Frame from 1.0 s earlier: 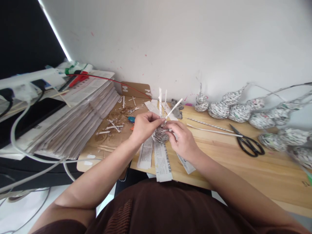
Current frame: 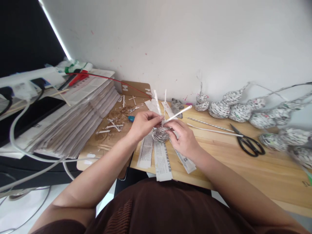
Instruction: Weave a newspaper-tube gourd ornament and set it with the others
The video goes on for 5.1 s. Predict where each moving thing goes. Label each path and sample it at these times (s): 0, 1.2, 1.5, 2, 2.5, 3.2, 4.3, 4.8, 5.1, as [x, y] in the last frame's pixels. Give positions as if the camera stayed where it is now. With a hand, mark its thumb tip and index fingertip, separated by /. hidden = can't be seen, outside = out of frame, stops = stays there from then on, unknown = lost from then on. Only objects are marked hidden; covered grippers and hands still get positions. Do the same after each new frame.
left hand: [166, 118]/[162, 121] [165, 125]/[164, 122] [167, 127]/[168, 124] [173, 128]/[170, 126] [172, 129]/[168, 127] [170, 126]/[167, 125] stops
right hand: [168, 129]/[163, 128] [170, 127]/[166, 126] [172, 122]/[170, 119] [173, 121]/[176, 126] [172, 119]/[176, 124] [170, 126]/[172, 125] [168, 127]/[171, 124] [167, 128]/[172, 127] [169, 125]/[174, 127]

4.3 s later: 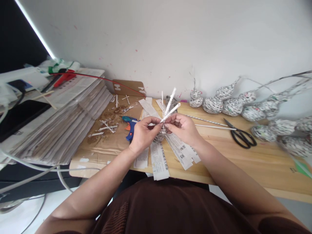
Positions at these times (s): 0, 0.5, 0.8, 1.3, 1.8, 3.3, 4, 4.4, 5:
woven newspaper gourd with loose tube ends: [160, 134] [160, 134] [161, 133] [161, 135] [157, 136] [98, 139] [102, 146] [99, 141] [120, 133]
blue hot glue gun: [131, 125] [131, 125] [131, 125] [131, 125] [131, 125] [126, 127] [125, 125] [122, 122] [149, 137]
left hand: [163, 124]/[161, 124] [163, 125]/[161, 124] [162, 125]/[162, 125] [165, 126]/[163, 123] [162, 127]/[161, 125] [89, 130]/[82, 129] [92, 138]/[88, 138] [87, 137]/[84, 138] [117, 134]/[115, 136]
right hand: [163, 125]/[166, 122] [162, 126]/[167, 125] [163, 123]/[169, 125] [164, 123]/[169, 125] [163, 126]/[164, 126] [131, 142]/[128, 135] [123, 131]/[133, 135] [125, 127]/[130, 128] [149, 146]/[154, 152]

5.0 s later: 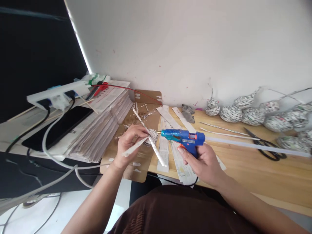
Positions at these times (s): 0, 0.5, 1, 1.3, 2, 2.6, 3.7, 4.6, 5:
woven newspaper gourd with loose tube ends: [151, 136] [151, 140] [150, 139] [151, 140] [147, 144] [150, 143] [150, 141] [151, 141] [152, 143]
blue hot glue gun: [187, 139] [179, 147] [177, 150] [175, 152] [175, 153] [175, 153] [184, 143] stops
left hand: [148, 137]/[146, 138] [150, 141]/[152, 144] [150, 144]/[154, 147] [149, 145]/[154, 149] [153, 145]/[154, 134] [154, 144]/[158, 144] [149, 134]/[147, 131] [154, 135]/[151, 132] [155, 136]/[151, 136]
right hand: [178, 149]/[182, 156] [176, 156]/[175, 152] [178, 158]/[177, 156] [177, 157]/[181, 158] [182, 160]/[180, 151] [184, 161]/[184, 160] [180, 152]/[185, 160] [180, 151]/[180, 150] [180, 150]/[179, 147]

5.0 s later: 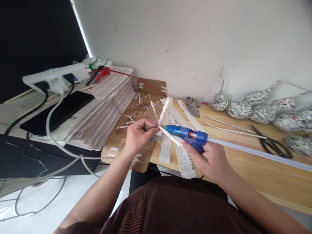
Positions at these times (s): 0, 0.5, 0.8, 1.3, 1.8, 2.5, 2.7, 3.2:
blue hot glue gun: [190, 136] [187, 137] [191, 139] [186, 138] [187, 138] [186, 140] [184, 141] [191, 140]
left hand: [159, 128]/[155, 128] [159, 131]/[155, 132] [158, 130]/[154, 132] [159, 131]/[154, 133] [160, 132]/[156, 135] stops
right hand: [184, 143]/[184, 140] [184, 145]/[180, 137] [185, 147]/[182, 141] [182, 146]/[184, 143] [186, 147]/[188, 145] [187, 146]/[187, 143] [187, 146]/[186, 143] [193, 150]/[196, 151]

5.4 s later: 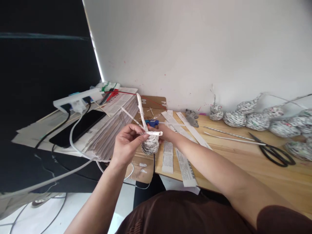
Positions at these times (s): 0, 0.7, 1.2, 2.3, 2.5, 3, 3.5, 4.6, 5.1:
woven newspaper gourd with loose tube ends: [150, 143] [191, 135] stops
left hand: [148, 135]/[140, 133] [196, 129]/[190, 125] [197, 128]/[193, 125] [195, 127]/[191, 128] [195, 127]/[190, 128] [194, 126]/[190, 127] [196, 129]/[193, 128] [197, 126]/[195, 125] [193, 124]/[190, 127]

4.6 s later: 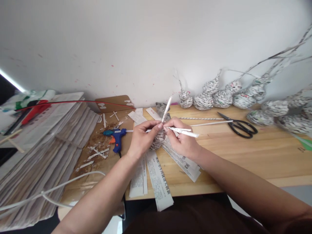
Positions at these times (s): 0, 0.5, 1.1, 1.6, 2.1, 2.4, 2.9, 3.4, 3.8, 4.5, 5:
woven newspaper gourd with loose tube ends: [157, 140] [158, 138] [158, 140] [160, 139] [161, 141] [163, 141] [169, 141] [169, 137] [172, 136] [172, 140] [171, 140]
left hand: [162, 124]/[162, 123] [158, 123]/[156, 127] [161, 126]/[156, 120] [162, 127]/[156, 121] [164, 129]/[160, 121] [167, 130]/[163, 122] [161, 122]/[155, 126] [164, 124]/[158, 126] [167, 127]/[163, 125] [170, 136]/[162, 131] [167, 128]/[160, 129]
right hand: [166, 128]/[165, 130] [163, 125]/[167, 128] [162, 126]/[163, 127] [163, 129]/[164, 128] [163, 128]/[166, 126] [164, 126]/[169, 122] [164, 127]/[171, 121] [164, 128]/[166, 130] [166, 124]/[169, 128] [165, 130]/[168, 133] [165, 128]/[165, 131]

